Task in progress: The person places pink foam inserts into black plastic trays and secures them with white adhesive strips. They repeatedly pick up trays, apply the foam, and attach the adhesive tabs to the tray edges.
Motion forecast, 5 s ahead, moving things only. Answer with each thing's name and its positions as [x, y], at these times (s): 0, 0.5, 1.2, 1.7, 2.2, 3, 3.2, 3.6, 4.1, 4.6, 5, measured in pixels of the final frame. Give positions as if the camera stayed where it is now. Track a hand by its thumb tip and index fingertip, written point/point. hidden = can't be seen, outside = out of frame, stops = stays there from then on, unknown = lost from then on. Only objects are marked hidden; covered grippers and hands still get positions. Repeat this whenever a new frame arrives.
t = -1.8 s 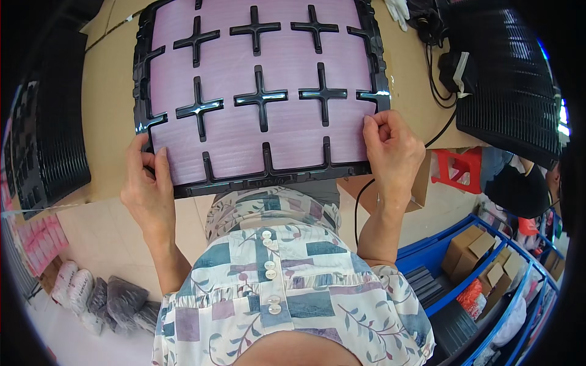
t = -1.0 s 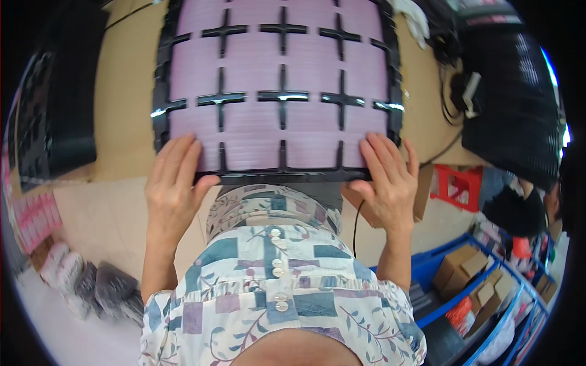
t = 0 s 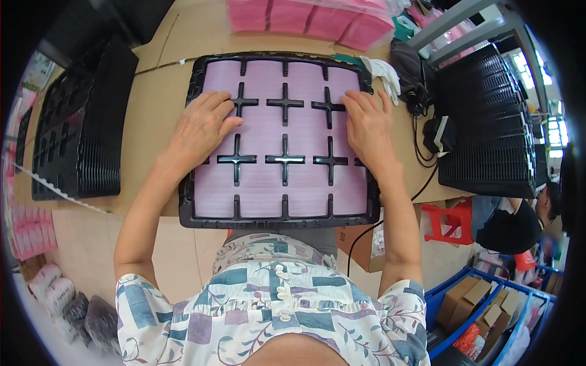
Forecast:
black tray with pink foam insert: [284, 135] [284, 135] [284, 135] [284, 135] [284, 135] [284, 135] [284, 135] [283, 135] [310, 142] [528, 141] [540, 156]
left hand: [236, 122]/[231, 100] [228, 105]/[216, 86] [251, 98]/[248, 74] [330, 121]/[336, 98] [298, 91]/[297, 70] [209, 185]/[204, 175] [217, 224]/[208, 198] [186, 204]/[173, 180] [185, 225]/[166, 189] [505, 136]/[490, 82] [491, 135]/[474, 101]
right hand: [351, 113]/[347, 99] [353, 100]/[346, 81] [363, 86]/[361, 82] [355, 79]/[356, 73] [364, 97]/[353, 82] [378, 198]/[378, 183] [367, 207]/[370, 189] [378, 200]/[390, 184] [408, 239]/[418, 225] [531, 221]/[534, 214] [514, 154]/[522, 148]

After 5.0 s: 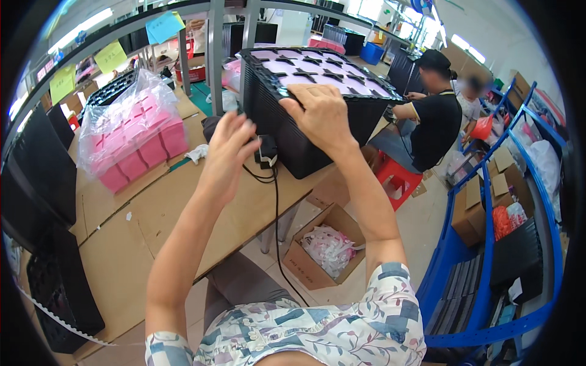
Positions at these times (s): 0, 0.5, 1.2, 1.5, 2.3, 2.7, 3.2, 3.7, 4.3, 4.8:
black tray with pink foam insert: [319, 70] [319, 67] [306, 62] [316, 65] stops
stack of empty black trays: [58, 293] [58, 293] [58, 293] [58, 293] [63, 295] [67, 298] [91, 292] [119, 247] [145, 228] [153, 225]
left hand: [244, 122]/[238, 113] [176, 267]/[173, 252] [174, 276]/[173, 266] [123, 243]/[112, 231] unknown
right hand: [291, 102]/[297, 89] [317, 89]/[318, 83] [321, 81]/[318, 78] [227, 169]/[211, 155] [85, 285]/[89, 264] [83, 270]/[93, 264] [123, 260]/[131, 255] [170, 195]/[160, 205] [236, 191]/[222, 196] [249, 166]/[238, 169]

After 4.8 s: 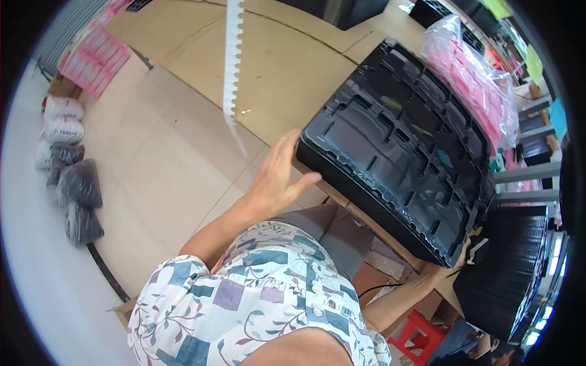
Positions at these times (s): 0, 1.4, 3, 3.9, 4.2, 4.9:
long white adhesive tab strip: [233, 55] [260, 123] [268, 45] stops
torn length of backing paper: [238, 139] hidden [338, 261] outside [379, 320] hidden
left hand: [309, 168]/[298, 133] [307, 201]/[304, 202] [348, 257]/[351, 258] [353, 289]/[359, 286] [358, 288]/[363, 286] [213, 141]/[218, 127]
right hand: [465, 239]/[460, 226] [302, 212]/[303, 211] [344, 262]/[349, 257] outside/[404, 364] [367, 310]/[372, 308] [349, 300]/[348, 296]

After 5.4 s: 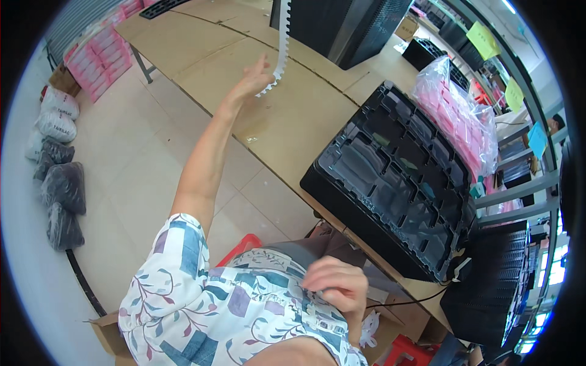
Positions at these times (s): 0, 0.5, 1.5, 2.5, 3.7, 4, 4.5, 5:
long white adhesive tab strip: [282, 50] [297, 49] [275, 131] [275, 137] [294, 121] [286, 120] [294, 124] [308, 113]
small white adhesive tab: hidden hidden [289, 200] [314, 227] [352, 171] [352, 174] [350, 172] [389, 160]
left hand: [277, 78]/[264, 56] [282, 87]/[281, 77] [277, 166]/[278, 165] [312, 200]/[311, 211] [325, 202]/[319, 206] [323, 206]/[319, 206] [322, 205]/[318, 206] [317, 190]/[320, 178]
right hand: [323, 289]/[314, 282] [269, 234]/[263, 233] [281, 205]/[284, 198] [319, 239]/[325, 230] [365, 167]/[366, 169] [364, 166]/[367, 169] [357, 170]/[363, 174] [397, 154]/[394, 154]

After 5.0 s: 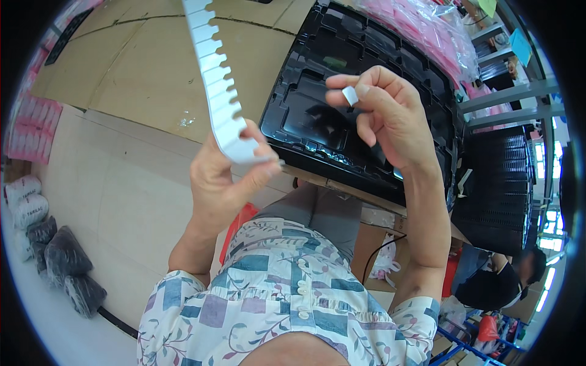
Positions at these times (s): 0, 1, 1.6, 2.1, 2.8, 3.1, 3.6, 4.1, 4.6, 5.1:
long white adhesive tab strip: [215, 82] [221, 57] [244, 29] [226, 29] [220, 30] [213, 28] outside outside outside [329, 5]
small white adhesive tab: hidden [295, 159] [337, 20] [331, 23] [333, 24] [330, 21] [371, 24] hidden hidden hidden
small white adhesive tab: hidden hidden hidden hidden hidden hidden hidden hidden [378, 42] [438, 88]
left hand: [271, 165]/[267, 152] [285, 103]/[287, 115] [320, 115]/[311, 117] [316, 117]/[313, 116] [316, 122]/[311, 121] [316, 121]/[312, 120] [307, 50]/[307, 44] [334, 31]/[331, 31] [341, 34]/[339, 41] [340, 85]/[340, 86]
right hand: [359, 85]/[353, 85] [325, 155]/[321, 150] [338, 16]/[342, 19] [334, 18]/[342, 20] [340, 14]/[344, 15] [332, 14]/[337, 15] [362, 12]/[352, 14] [337, 33]/[339, 31] [390, 40]/[391, 43] [442, 83]/[446, 85]

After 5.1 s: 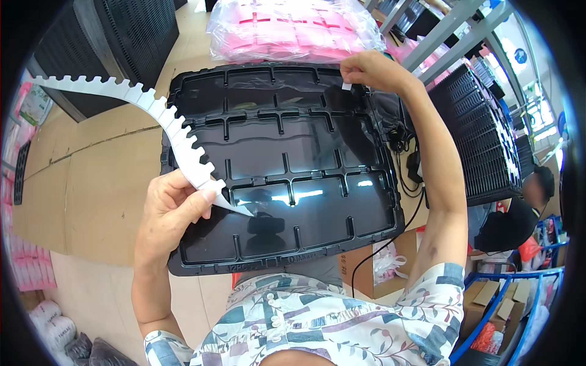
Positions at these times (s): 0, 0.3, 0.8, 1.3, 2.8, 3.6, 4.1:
long white adhesive tab strip: [160, 112] [162, 116] [162, 118] [162, 119] [172, 130] stops
left hand: [212, 191]/[216, 187] [212, 197]/[218, 192] [211, 199]/[216, 190] [208, 199]/[212, 192] [209, 202]/[208, 200] [205, 207]/[206, 195] [205, 206]/[206, 197]

